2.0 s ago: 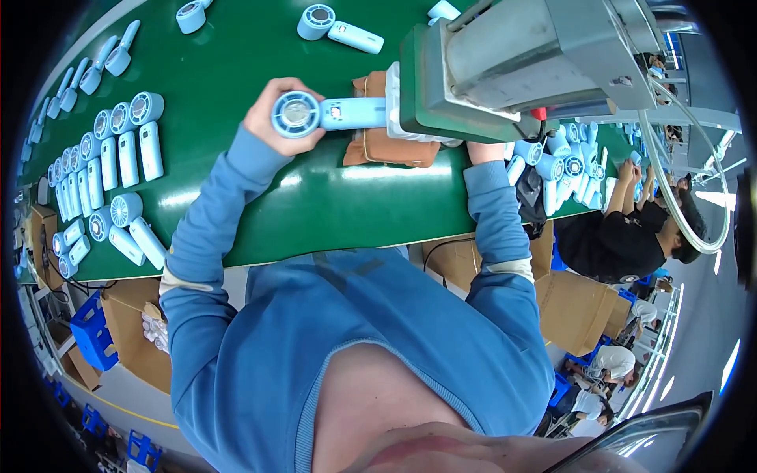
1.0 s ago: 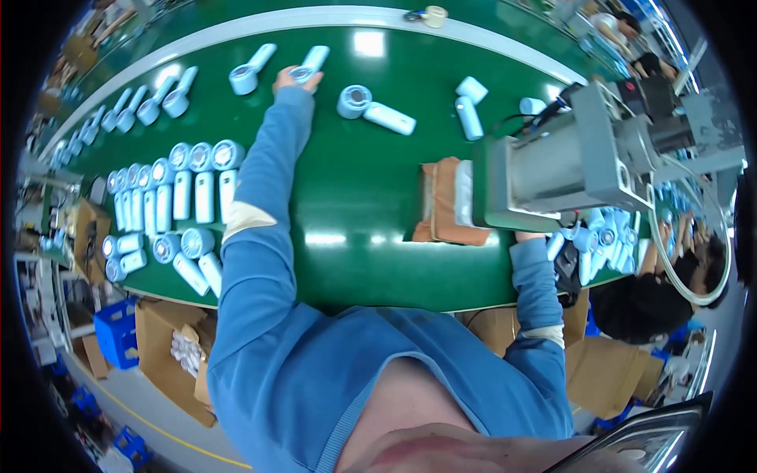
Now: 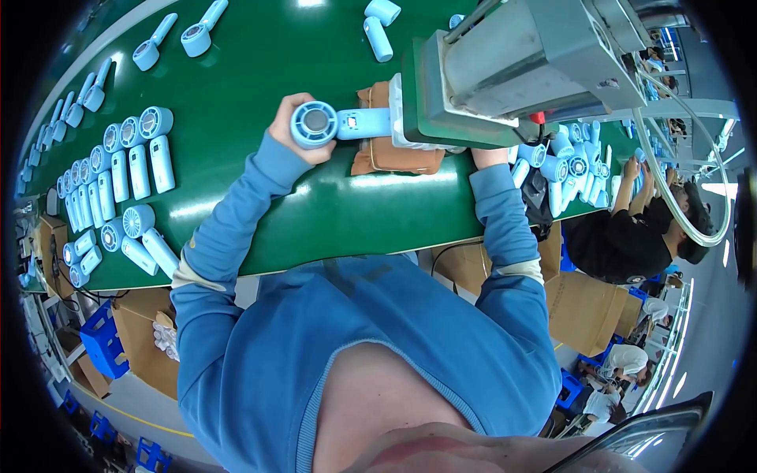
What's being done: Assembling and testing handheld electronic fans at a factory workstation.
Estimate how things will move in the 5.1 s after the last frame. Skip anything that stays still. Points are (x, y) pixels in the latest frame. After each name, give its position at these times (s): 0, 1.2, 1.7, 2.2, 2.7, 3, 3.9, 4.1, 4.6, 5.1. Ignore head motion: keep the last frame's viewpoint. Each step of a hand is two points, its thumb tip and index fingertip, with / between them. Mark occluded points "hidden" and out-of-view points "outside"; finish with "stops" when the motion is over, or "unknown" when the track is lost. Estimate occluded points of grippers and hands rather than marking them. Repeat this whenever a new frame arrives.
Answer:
light blue handheld fan: (341, 123) (193, 28) stops
light blue handheld fan: (380, 28) (310, 15) (276, 111) (299, 124) (282, 126) (335, 124) outside (211, 21) stops
light blue handheld fan: (457, 21) (457, 21) (457, 21) (457, 21) (457, 21) (457, 21) (457, 21) (457, 21) (283, 72) (344, 122)
left hand: (326, 142)/(312, 104) (297, 41)/(310, 25) (283, 63)/(286, 57) (319, 101)/(306, 68) (281, 146)/(254, 109) (324, 147)/(315, 101) (284, 8)/(257, 4) outside (275, 85)/(270, 52) (340, 144)/(325, 101)
right hand: (474, 121)/(480, 105) (466, 133)/(470, 123) (467, 122)/(474, 106) (468, 118)/(475, 104) (470, 119)/(476, 102) (472, 129)/(477, 113) (469, 126)/(474, 114) (507, 130)/(493, 110) (507, 117)/(490, 98) (471, 119)/(474, 112)

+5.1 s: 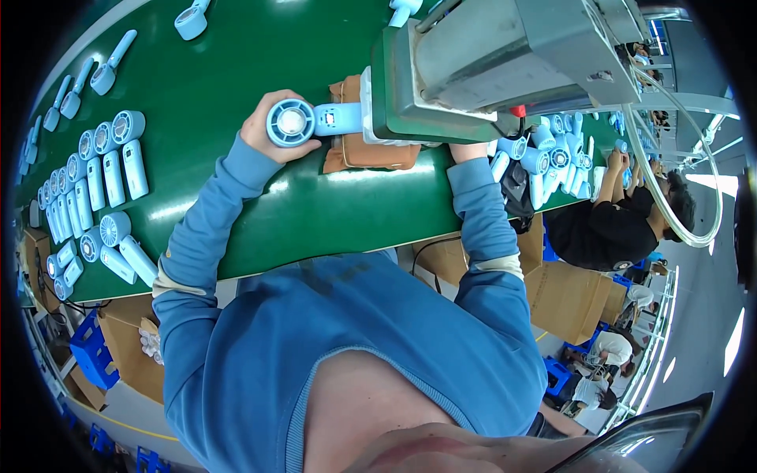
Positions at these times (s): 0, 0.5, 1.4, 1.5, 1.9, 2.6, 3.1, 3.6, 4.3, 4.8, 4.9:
light blue handheld fan: (315, 121) (336, 115) (170, 38) stops
light blue handheld fan: (127, 246) (127, 246) (132, 247) (135, 245) (182, 206) (308, 121) (304, 120) outside (112, 46) stops
light blue handheld fan: (403, 9) (403, 9) (403, 9) (403, 9) (403, 9) (403, 9) (403, 9) (403, 9) (229, 8) (215, 155) (213, 149)
left hand: (312, 142)/(296, 99) (333, 132)/(347, 92) (121, 227)/(125, 207) (119, 234)/(120, 211) (179, 221)/(153, 184) (309, 135)/(307, 89) (315, 144)/(324, 101) (218, 21)/(213, 1) (261, 12)/outside (217, 130)/(198, 114) (208, 128)/(198, 103)
right hand: (449, 112)/(452, 104) (460, 122)/(461, 117) (463, 116)/(466, 107) (459, 114)/(463, 105) (438, 112)/(443, 98) (450, 118)/(454, 104) (449, 110)/(459, 97) (467, 110)/(462, 99) (486, 131)/(459, 113) (450, 103)/(456, 94) (446, 106)/(453, 95)

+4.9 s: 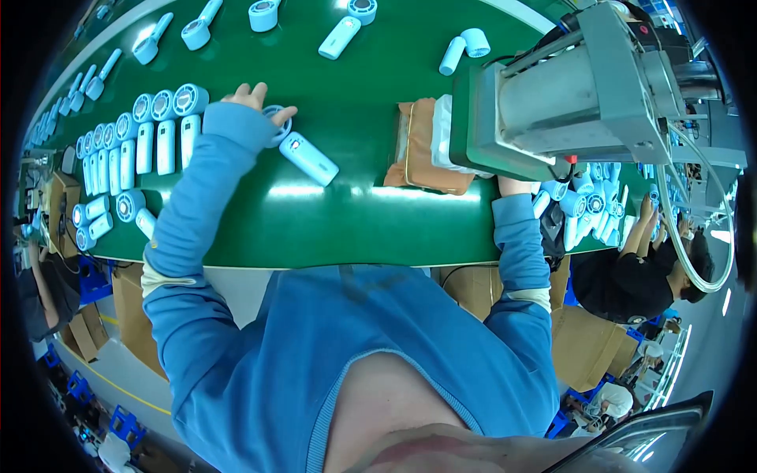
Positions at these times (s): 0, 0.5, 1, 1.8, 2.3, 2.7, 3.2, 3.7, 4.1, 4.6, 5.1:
light blue handheld fan: (298, 149) (318, 140) (398, 139) outside (222, 13) stops
light blue handheld fan: (348, 27) (348, 27) (348, 27) (348, 27) (257, 36) (327, 12) (385, 137) (404, 136) (360, 63) (239, 21) (239, 21)
light blue handheld fan: (462, 50) (462, 50) (462, 50) (462, 50) (462, 50) (462, 50) (462, 50) (462, 50) (462, 50) (462, 50) (305, 182)
left hand: (273, 127)/(266, 100) (296, 152)/(287, 113) (379, 153)/(374, 112) (261, 14)/(238, 4) (265, 23)/(282, 6) (279, 47)/(280, 22) (345, 147)/(332, 110) (385, 158)/(384, 116) (357, 93)/(350, 57) (280, 51)/(268, 31) (327, 190)/(336, 174)
right hand: (498, 143)/(504, 133) (498, 145)/(508, 131) (497, 154)/(507, 141) (534, 168)/(521, 151) (529, 174)/(509, 155) (500, 147)/(491, 138) (495, 164)/(500, 153) (500, 152)/(507, 138) (501, 157)/(516, 145) (498, 149)/(513, 137) (500, 144)/(506, 131)

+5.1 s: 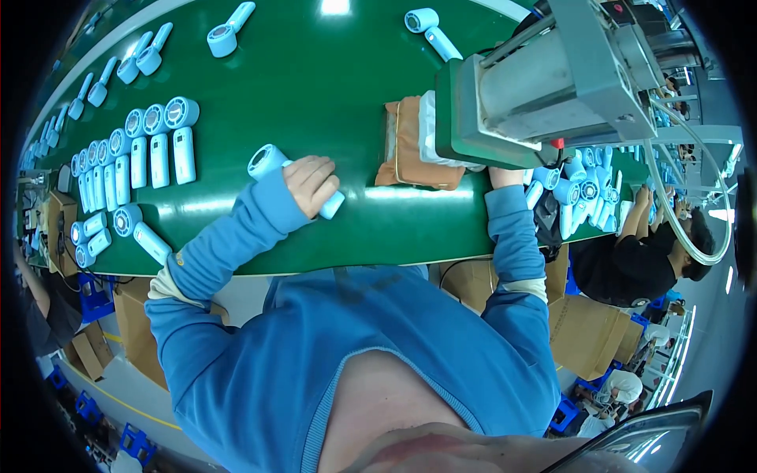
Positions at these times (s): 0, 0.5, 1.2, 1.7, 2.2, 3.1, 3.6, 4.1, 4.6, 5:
light blue handheld fan: (296, 181) (324, 200) (384, 136) (374, 97) (202, 29) stops
light blue handheld fan: (432, 33) (432, 33) (432, 33) (432, 33) (432, 33) (388, 133) (398, 123) (337, 13) (292, 13) (292, 13)
light blue handheld fan: hidden hidden hidden (476, 50) (476, 50) (476, 50) (476, 50) (476, 50) (426, 52) (347, 101)
left hand: (320, 191)/(328, 175) (302, 217)/(312, 172) (361, 154)/(355, 113) (360, 136)/(372, 99) (312, 21)/outside (330, 158)/(328, 119) (369, 158)/(373, 116) (343, 49)/(329, 24) (408, 60)/(410, 28) (310, 125)/(305, 86)
right hand: (490, 137)/(495, 124) (487, 140)/(494, 126) (489, 142)/(497, 128) (489, 152)/(496, 141) (489, 151)/(495, 139) (487, 155)/(490, 141) (518, 146)/(505, 124) (522, 160)/(506, 139) unknown

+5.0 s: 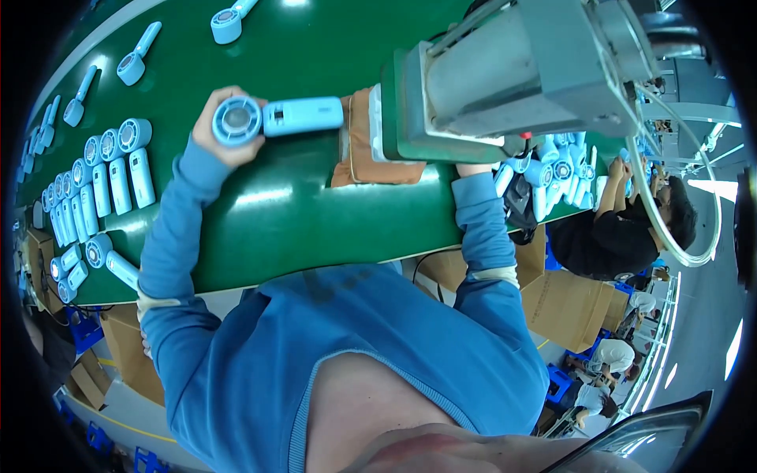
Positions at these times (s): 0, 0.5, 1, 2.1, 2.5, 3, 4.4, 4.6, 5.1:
light blue handheld fan: (274, 118) (334, 148) (333, 133) (108, 100) stops
light blue handheld fan: (112, 259) (112, 259) (112, 259) (113, 266) (149, 247) (320, 141) (243, 12) (228, 19) (159, 63)
light blue handheld fan: hidden hidden hidden hidden hidden hidden (550, 200) (489, 230) (209, 187)
light blue handheld fan: hidden hidden (376, 29) (376, 29) (376, 29) (376, 29) (376, 29) (376, 29) (137, 75)
left hand: (259, 133)/(250, 94) (319, 160)/(310, 118) (328, 147)/(342, 109) (101, 269)/(95, 246) (149, 273)/(123, 246) (304, 157)/(304, 117) (253, 15)/(230, 1) (309, 32)/(301, 9) (158, 20)/(178, 4)
right hand: (466, 122)/(466, 105) (443, 122)/(450, 107) (463, 138)/(470, 129) (456, 127)/(461, 122) (448, 128)/(453, 125) (453, 135)/(456, 130) (531, 213)/(553, 210) (464, 249)/(491, 226) (236, 201)/(222, 172)

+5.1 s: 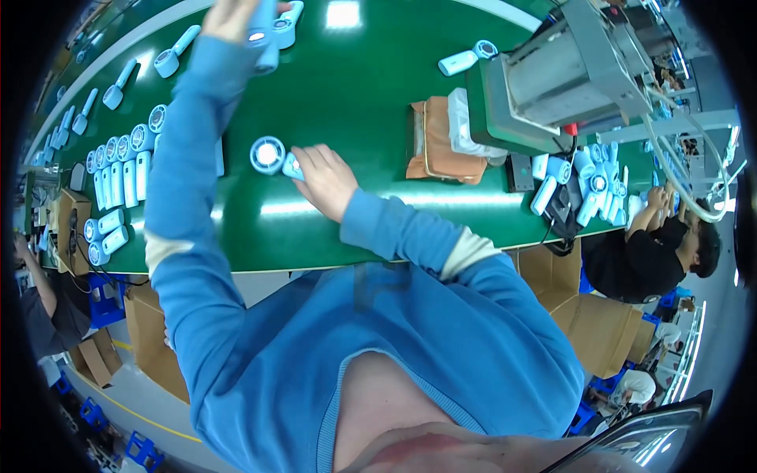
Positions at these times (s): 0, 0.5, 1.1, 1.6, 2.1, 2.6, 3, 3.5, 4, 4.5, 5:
light blue handheld fan: (263, 32) (332, 185) (404, 227) (399, 217) (438, 131) (426, 123) outside (316, 7) stops
light blue handheld fan: (466, 58) (466, 58) (466, 58) (466, 58) (466, 58) (466, 58) (466, 58) (373, 34) (391, 99) (420, 124) (416, 47)
left hand: outside (272, 174)/(289, 111) (357, 255)/(328, 125) (343, 230)/(349, 175) (390, 146)/(384, 97) (387, 153)/(396, 109) (330, 41)/(318, 14) (360, 33)/(383, 30) (335, 134)/(336, 94) (384, 153)/(390, 116) (359, 89)/(362, 61)
right hand: (307, 183)/(300, 153) (389, 193)/(351, 160) (385, 227)/(372, 168) (463, 237)/(472, 207) (508, 155)/(510, 147) (500, 159)/(502, 151) (498, 162)/(502, 148) (498, 162)/(498, 156) (497, 160)/(504, 145) (500, 158)/(503, 144) (497, 162)/(500, 153)

